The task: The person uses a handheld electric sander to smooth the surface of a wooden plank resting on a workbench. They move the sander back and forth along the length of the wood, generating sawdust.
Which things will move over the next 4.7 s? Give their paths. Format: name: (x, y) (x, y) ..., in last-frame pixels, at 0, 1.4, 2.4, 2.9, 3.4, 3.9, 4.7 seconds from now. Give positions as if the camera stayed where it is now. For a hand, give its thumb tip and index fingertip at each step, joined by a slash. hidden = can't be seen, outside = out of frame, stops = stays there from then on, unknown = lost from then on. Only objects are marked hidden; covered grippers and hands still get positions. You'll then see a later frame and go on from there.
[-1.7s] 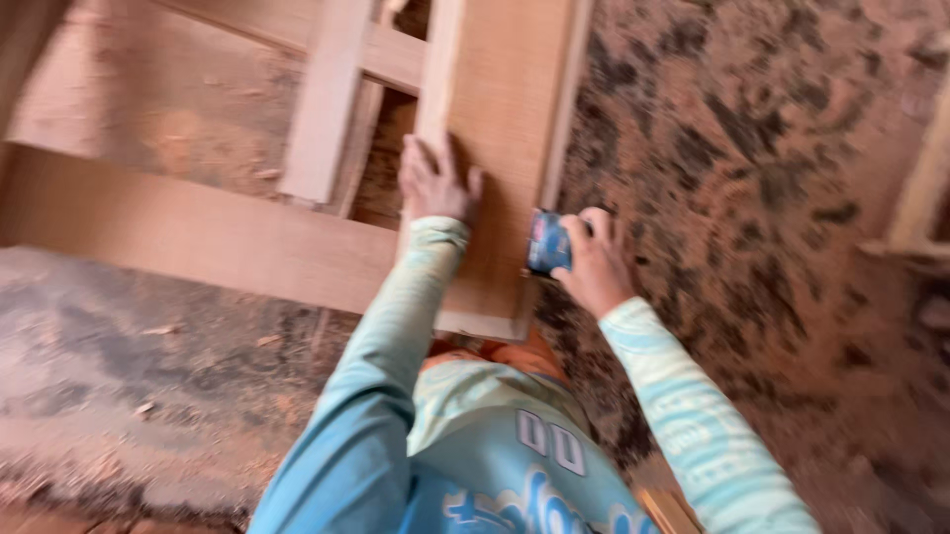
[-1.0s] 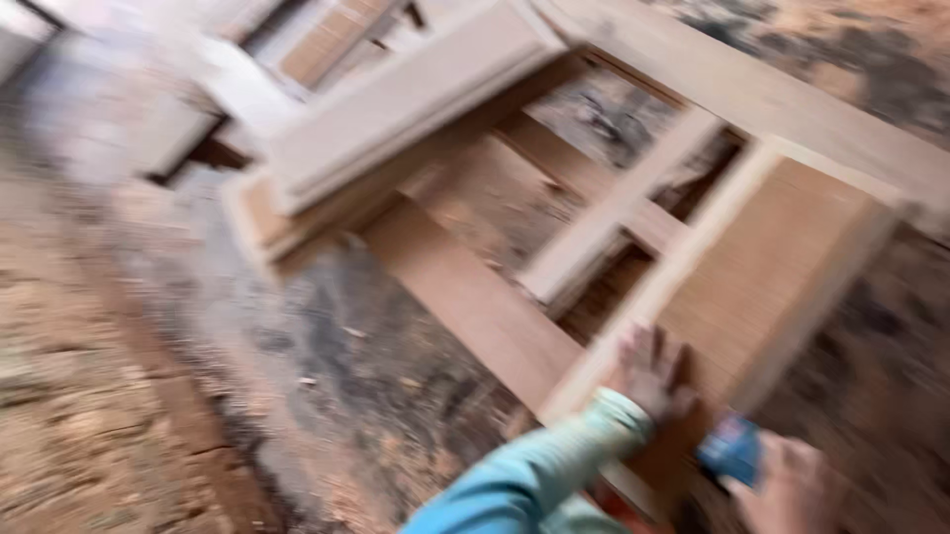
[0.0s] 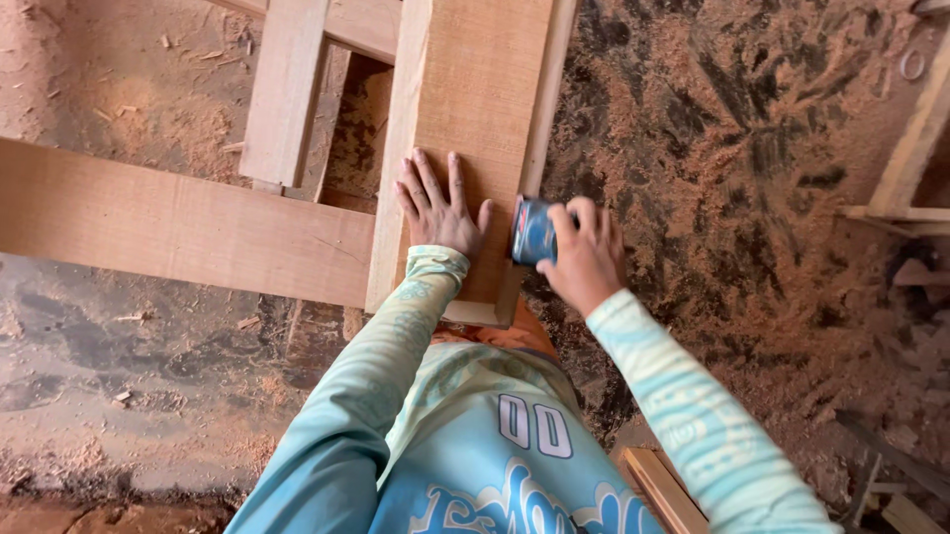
blue electric palm sander: (539, 233) (551, 203) (548, 205) (561, 146) (548, 203) (569, 102) (556, 156)
right hand: (543, 267)/(554, 221) (557, 238)/(573, 188) (560, 241)/(570, 188) (585, 185)/(579, 121) (553, 231)/(569, 192) (577, 105)/(591, 85) (563, 165)/(577, 146)

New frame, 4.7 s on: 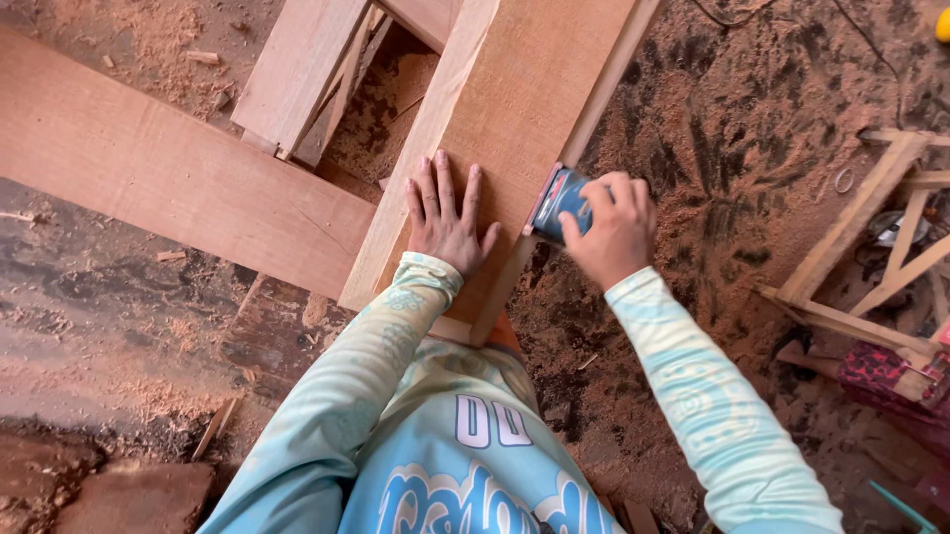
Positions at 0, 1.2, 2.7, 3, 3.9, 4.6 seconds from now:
blue electric palm sander: (566, 206) (556, 236) (559, 238) (591, 164) (519, 336) (514, 342)
right hand: (570, 216)/(589, 204) (561, 246)/(579, 232) (559, 254)/(580, 238) (597, 174)/(619, 157) (509, 354)/(530, 339) (500, 366)/(524, 352)

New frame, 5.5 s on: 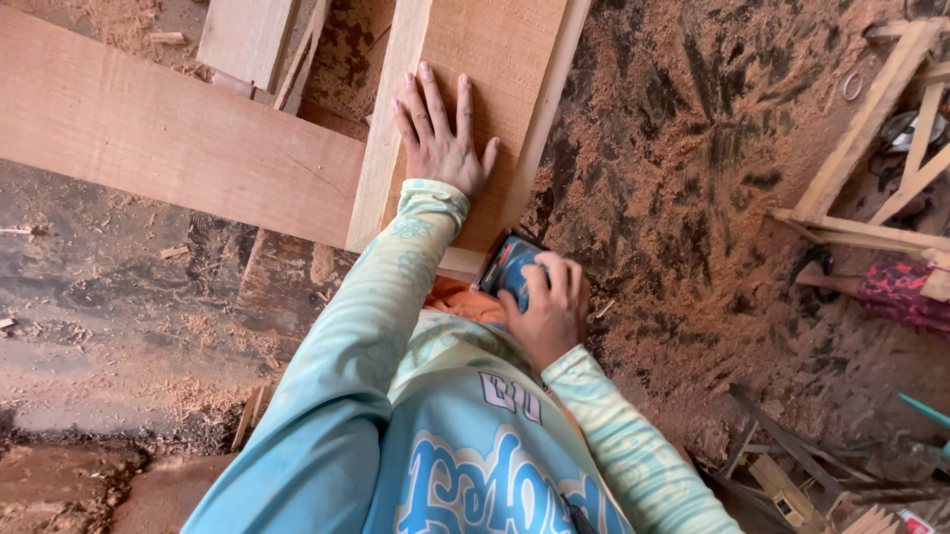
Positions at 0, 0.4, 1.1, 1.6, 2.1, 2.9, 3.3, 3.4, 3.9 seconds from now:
blue electric palm sander: (515, 268) (517, 270) (519, 264) (529, 233) (518, 252) (578, 65) (562, 119) (556, 151) (571, 115)
right hand: (503, 296)/(526, 275) (505, 299)/(527, 280) (509, 294)/(531, 269) (523, 257)/(547, 234) (518, 285)/(534, 247) (582, 110)/(602, 50) (568, 159)/(586, 106) (561, 193)/(580, 146) (575, 153)/(597, 102)

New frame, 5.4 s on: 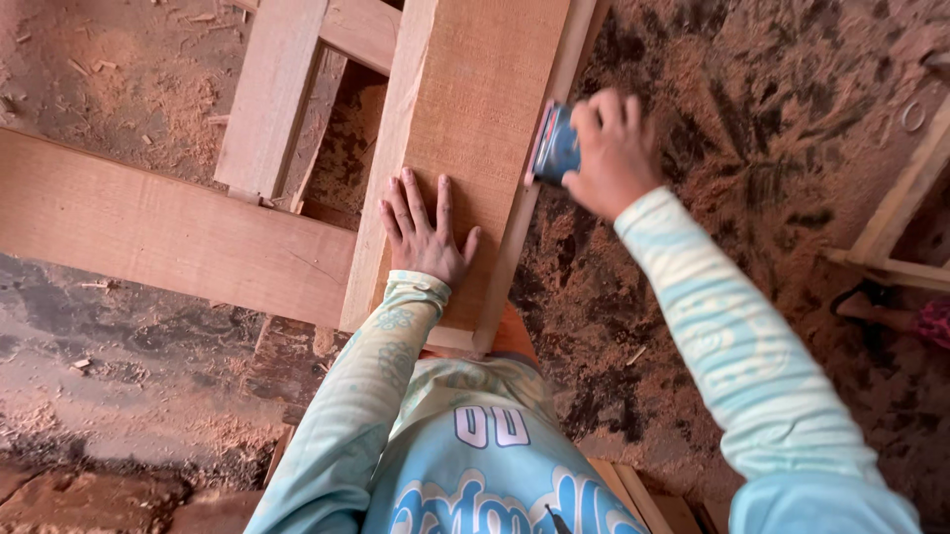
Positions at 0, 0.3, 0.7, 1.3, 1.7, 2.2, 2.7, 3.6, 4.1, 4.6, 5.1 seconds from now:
blue electric palm sander: (560, 145) (551, 167) (572, 93) (592, 17) (562, 129) (583, 68) (585, 43) (577, 340) (564, 366) (538, 321) (539, 281)
wooden plank with bevelled edges: (478, 107) (478, 107) (478, 107) (478, 107) (478, 107) (478, 107) (478, 107) (474, 130) (480, 170) (475, 171) (486, 176)
right hand: (575, 178)/(580, 125) (560, 202)/(570, 148) (578, 128)/(591, 63) (599, 45)/outside (570, 164)/(585, 105) (592, 103)/(610, 36) (594, 77)/(612, 8) (580, 352)/(618, 327) (571, 370)/(608, 349) (541, 342)/(573, 300) (531, 302)/(561, 256)

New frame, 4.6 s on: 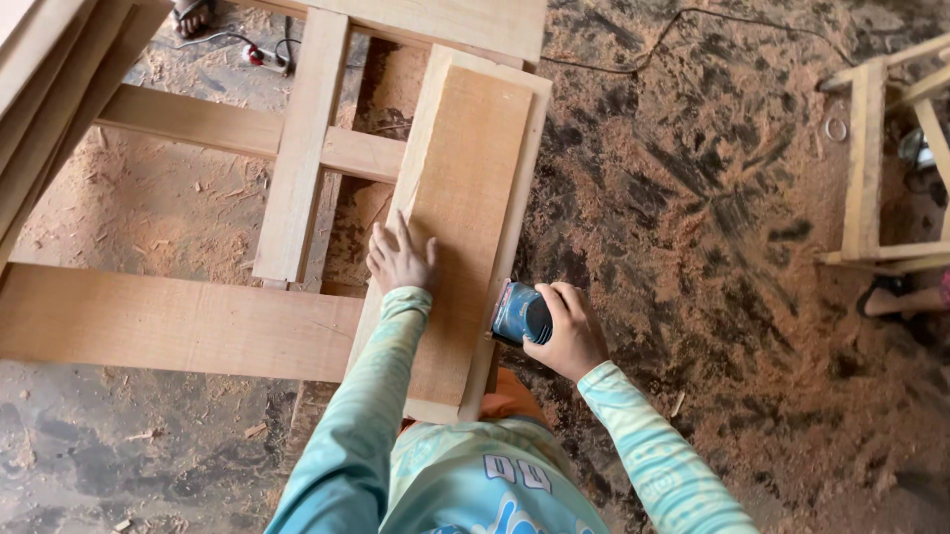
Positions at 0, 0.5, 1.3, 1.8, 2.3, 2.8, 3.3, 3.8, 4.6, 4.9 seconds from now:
blue electric palm sander: (521, 314) (512, 280) (555, 96) (555, 94) (542, 162) (557, 90) (558, 85) (533, 187) (554, 79) (539, 143)
right hand: (530, 335)/(543, 286) (512, 302)/(523, 254) (556, 111)/(570, 73) (556, 108)/(570, 68) (545, 185)/(559, 143) (557, 109)/(572, 68) (555, 102)/(572, 62) (538, 207)/(548, 164) (552, 96)/(563, 51) (546, 162)/(554, 118)

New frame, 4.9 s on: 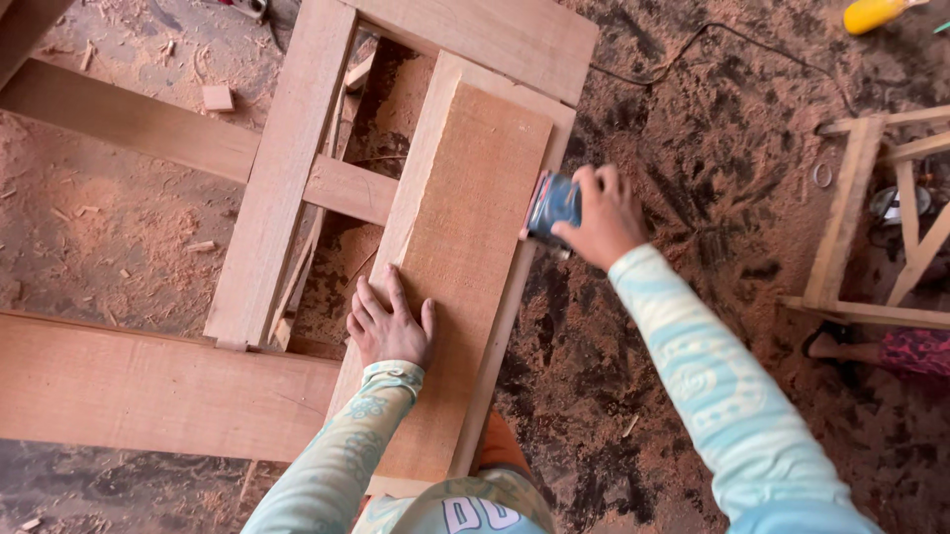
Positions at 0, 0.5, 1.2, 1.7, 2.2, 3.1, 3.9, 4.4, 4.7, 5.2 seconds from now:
blue electric palm sander: (555, 209) (553, 222) (577, 154) (559, 225) (588, 125) (528, 324) (568, 188) (585, 137) (544, 265) (536, 304)
right hand: (559, 232)/(578, 185) (554, 240)/(572, 191) (577, 178)/(599, 129) (559, 250)/(581, 204) (587, 146)/(611, 93) (531, 350)/(550, 305) (569, 212)/(592, 161) (585, 161)/(609, 106) (547, 295)/(565, 249) (539, 328)/(557, 282)

